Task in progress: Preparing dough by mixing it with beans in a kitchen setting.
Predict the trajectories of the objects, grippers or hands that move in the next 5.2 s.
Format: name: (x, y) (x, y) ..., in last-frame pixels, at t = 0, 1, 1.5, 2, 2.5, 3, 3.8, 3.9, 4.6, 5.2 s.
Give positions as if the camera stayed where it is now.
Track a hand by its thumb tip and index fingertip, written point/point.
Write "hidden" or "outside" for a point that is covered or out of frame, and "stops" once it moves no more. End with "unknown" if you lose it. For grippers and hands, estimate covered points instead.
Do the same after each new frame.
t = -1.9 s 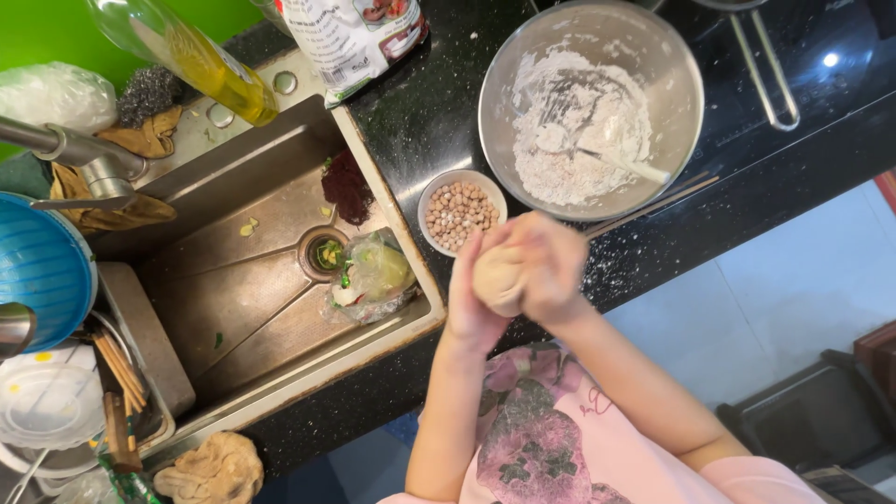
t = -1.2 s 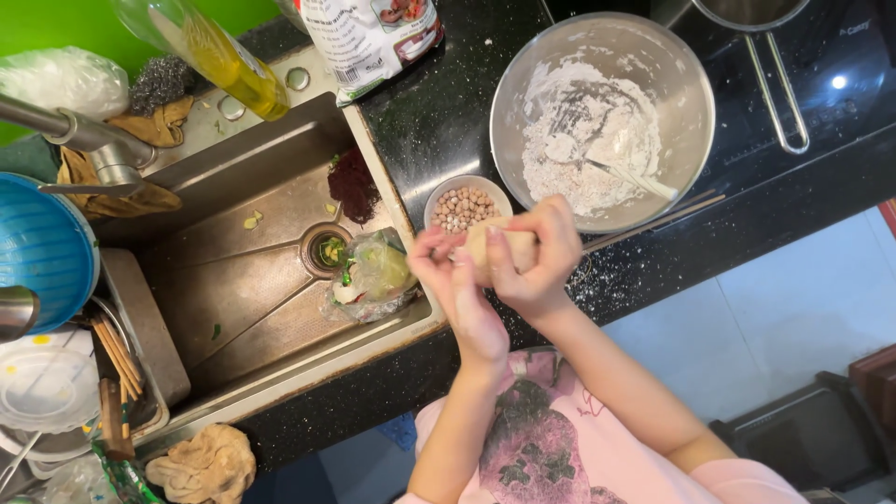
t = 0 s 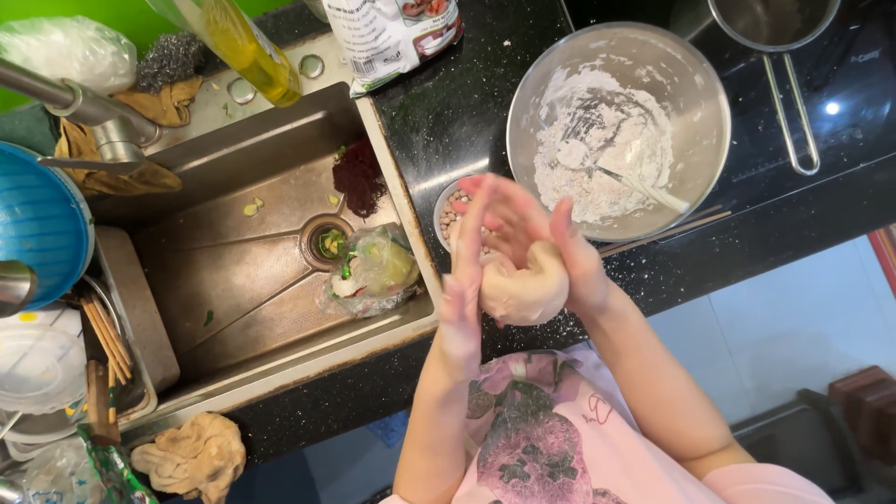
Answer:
beige dough ball: (525, 288) (549, 255) (563, 231) (658, 180) (597, 268) (551, 306) (533, 303) (534, 307) (565, 293) (569, 290)
left hand: (441, 282)/(488, 191) (539, 291)/(513, 262) (534, 254)/(532, 241) (489, 259)/(486, 252) (479, 268)/(476, 260) (488, 276)/(486, 269) (507, 275)/(500, 274) (506, 277)/(496, 272) (467, 252)/(471, 241) (458, 251)/(456, 259)
right hand: (574, 201)/(479, 175) (572, 185)/(581, 228) (603, 183)/(595, 216) (718, 136)/(701, 168) (591, 213)/(591, 137) (518, 292)/(508, 254) (515, 284)/(518, 272) (521, 283)/(524, 275) (553, 257)/(540, 242) (556, 254)/(545, 241)

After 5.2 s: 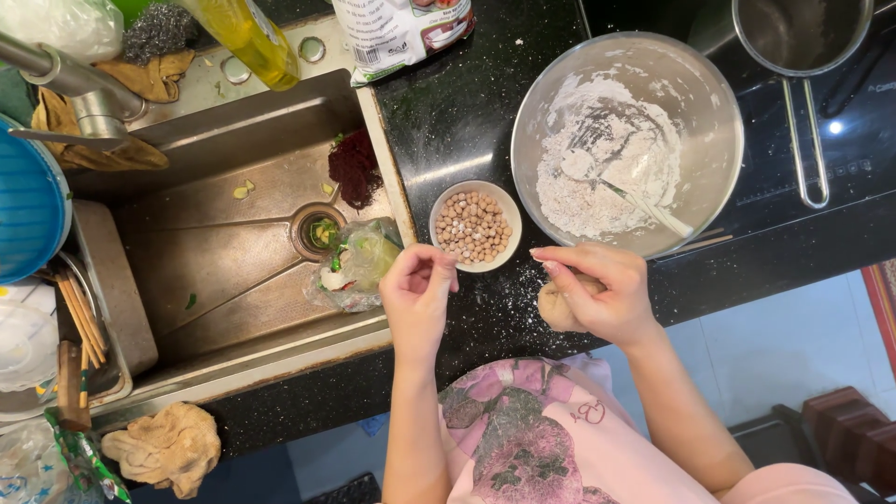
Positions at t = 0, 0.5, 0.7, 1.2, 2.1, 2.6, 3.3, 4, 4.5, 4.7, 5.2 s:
beige dough ball: (563, 305) (538, 314) (527, 318) (535, 311) (556, 301) (556, 301) (556, 298) (553, 311) (552, 346) (552, 354) (567, 326)
left hand: (451, 255)/(449, 264) (487, 267)/(452, 239) (500, 275)/(463, 244) (507, 289)/(475, 256) (462, 255)/(464, 241) (439, 247)/(452, 246) (442, 241)/(443, 206) (456, 251)/(468, 229) (536, 293)/(539, 276) (512, 272)/(511, 272) (434, 242)/(435, 226)
right hand: (552, 267)/(541, 253) (517, 289)/(515, 264) (509, 294)/(505, 268) (529, 274)/(531, 268) (561, 259)/(562, 261) (559, 259)/(562, 262) (559, 257)/(560, 258) (550, 272)/(539, 242) (546, 286)/(532, 292) (548, 290)/(511, 291) (560, 267)/(531, 235)

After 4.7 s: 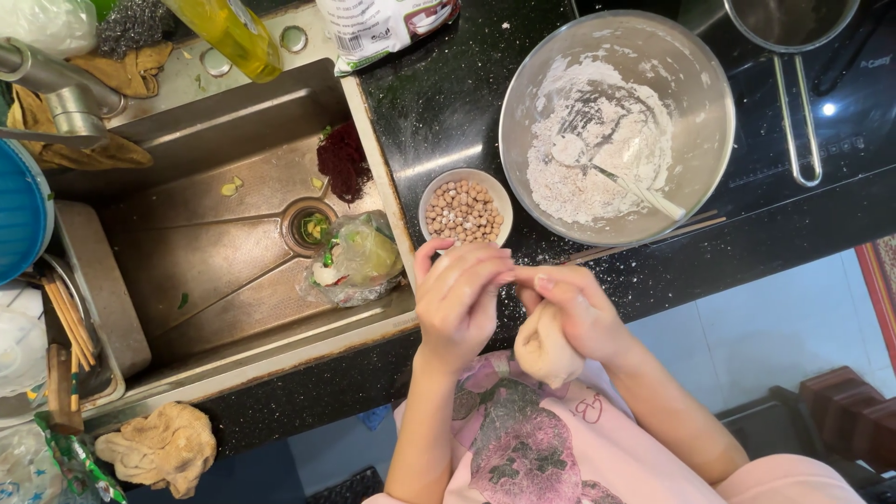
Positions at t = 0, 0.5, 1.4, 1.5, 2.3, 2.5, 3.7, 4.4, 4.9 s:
beige dough ball: (547, 347) (562, 318) (564, 311) (570, 312) (577, 328) (547, 332) (523, 294) (539, 301) (539, 302)
left hand: (504, 266)/(503, 266) (425, 237)/(426, 221) (453, 217)/(464, 185) (463, 213)/(462, 172) (454, 240)/(445, 227) (470, 259)/(466, 239) (490, 235)/(489, 197) (485, 199)/(489, 186) (468, 204)/(478, 189)
right hand: (542, 283)/(505, 284) (554, 259)/(524, 227) (549, 259)/(534, 228) (558, 259)/(541, 231) (566, 275)/(556, 254) (523, 281)/(513, 265) (521, 238)/(511, 215) (537, 247)/(523, 236) (536, 249)/(523, 243)

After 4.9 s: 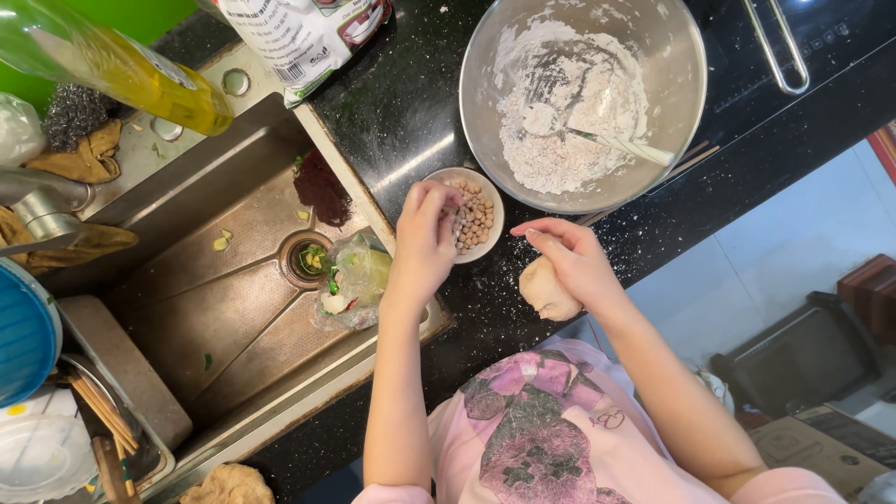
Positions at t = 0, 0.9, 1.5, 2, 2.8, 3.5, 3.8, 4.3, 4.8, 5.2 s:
beige dough ball: (547, 290) (564, 292) (702, 254) (779, 173) (756, 86) (744, 82) (722, 113) (686, 117) (701, 98) (698, 93)
small white bowl with blue flower: (458, 214) (461, 217) (602, 65) (655, 53) (696, 8) (662, 36) (648, 65) (623, 44) (650, 14) (651, 9)
portion of tan beans: (470, 216) (464, 220) (652, 50) (721, 34) (779, 55) stops
left hand: (449, 214)/(455, 197) (432, 237)/(420, 225) (560, 123)/(513, 35) (599, 113)/(608, 7) (622, 93)/outside (615, 99)/(597, 19) (605, 98)/(597, 43) (701, 31)/outside (687, 41)/outside (683, 56)/outside
right hand: (530, 238)/(516, 234) (545, 240)/(531, 238) (686, 187)/(655, 197) (766, 103)/(727, 102) (719, 34)/outside (707, 10)/(661, 16) (672, 82)/(648, 88) (665, 62)/(638, 83) (690, 31)/(666, 55) (696, 19)/(670, 31)

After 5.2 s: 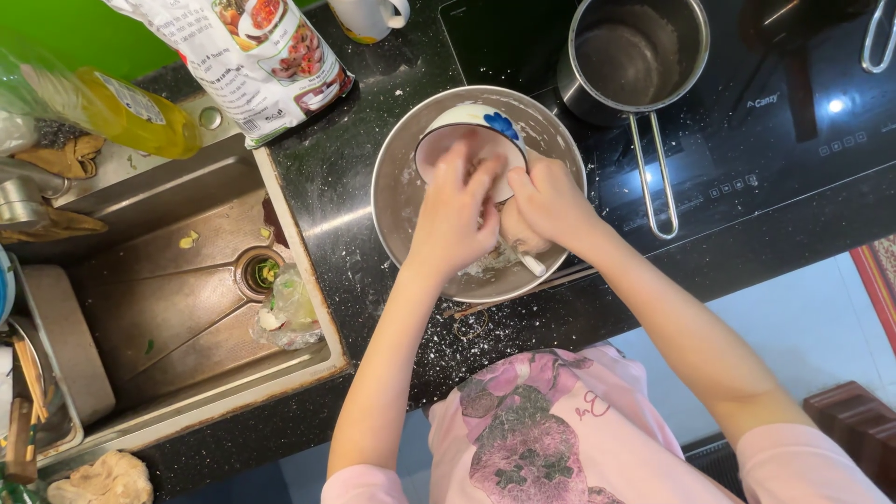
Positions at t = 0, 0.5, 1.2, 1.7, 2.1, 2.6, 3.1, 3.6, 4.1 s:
beige dough ball: (522, 228) (517, 217) (528, 225) (524, 246) (523, 243) (530, 232) (539, 219) (545, 200) (514, 195)
small white bowl with blue flower: (470, 153) (477, 143) (476, 151) (456, 187) (457, 177) (465, 183) (415, 176) (340, 256) (352, 229)
left hand: (484, 202)/(488, 153) (490, 194)/(493, 149) (477, 204)/(482, 164) (465, 180)/(458, 156) (459, 193)/(467, 159) (431, 216)/(408, 156) (388, 211)/(382, 173) (329, 282)/(335, 272) (342, 256)/(348, 247)
right hand: (518, 167)/(510, 167) (523, 155)/(520, 152) (523, 170)/(519, 171) (501, 190)/(506, 205) (502, 182)/(509, 193) (502, 191)/(506, 148) (515, 170)/(510, 153) (540, 149)/(521, 149) (531, 147)/(505, 154)

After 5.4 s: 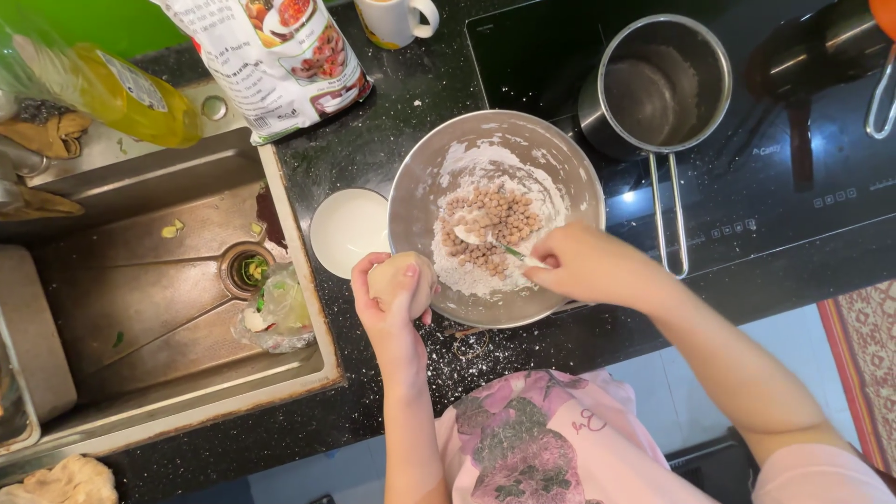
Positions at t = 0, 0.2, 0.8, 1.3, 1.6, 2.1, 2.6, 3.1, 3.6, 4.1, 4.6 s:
beige dough ball: (400, 283) (402, 280) (412, 278) (406, 271) (408, 272) (407, 273) (389, 286) (392, 285) (394, 289) (402, 302) (392, 306)
metal spoon: (505, 248) (525, 224) (509, 257) (539, 214) (522, 270) (525, 236) (527, 203) (539, 199) (538, 230) hidden hidden
large steel mixing bowl with flour: (496, 218) (496, 218) (496, 218) (495, 211) (505, 230) (505, 230) (506, 224) (507, 228) (506, 232) (506, 231) (514, 229)
left hand: (409, 266)/(384, 255) (416, 266)/(389, 253) (428, 265)/(403, 249) (421, 260)/(397, 244) (421, 259)/(400, 243) (415, 259)/(402, 240) (372, 281)/(381, 252) (373, 277)/(384, 251) (374, 278)/(384, 254) (360, 274)/(389, 275) (366, 282)/(381, 280)
right hand: (526, 275)/(550, 278) (531, 248)/(539, 233) (527, 269)/(551, 273) (578, 244)/(577, 241) (535, 271)/(564, 274) (530, 230)/(533, 254) (549, 230)/(559, 230) (553, 213)/(560, 204) (561, 248)/(568, 242) (469, 247)/(461, 207) (482, 260)/(477, 239)

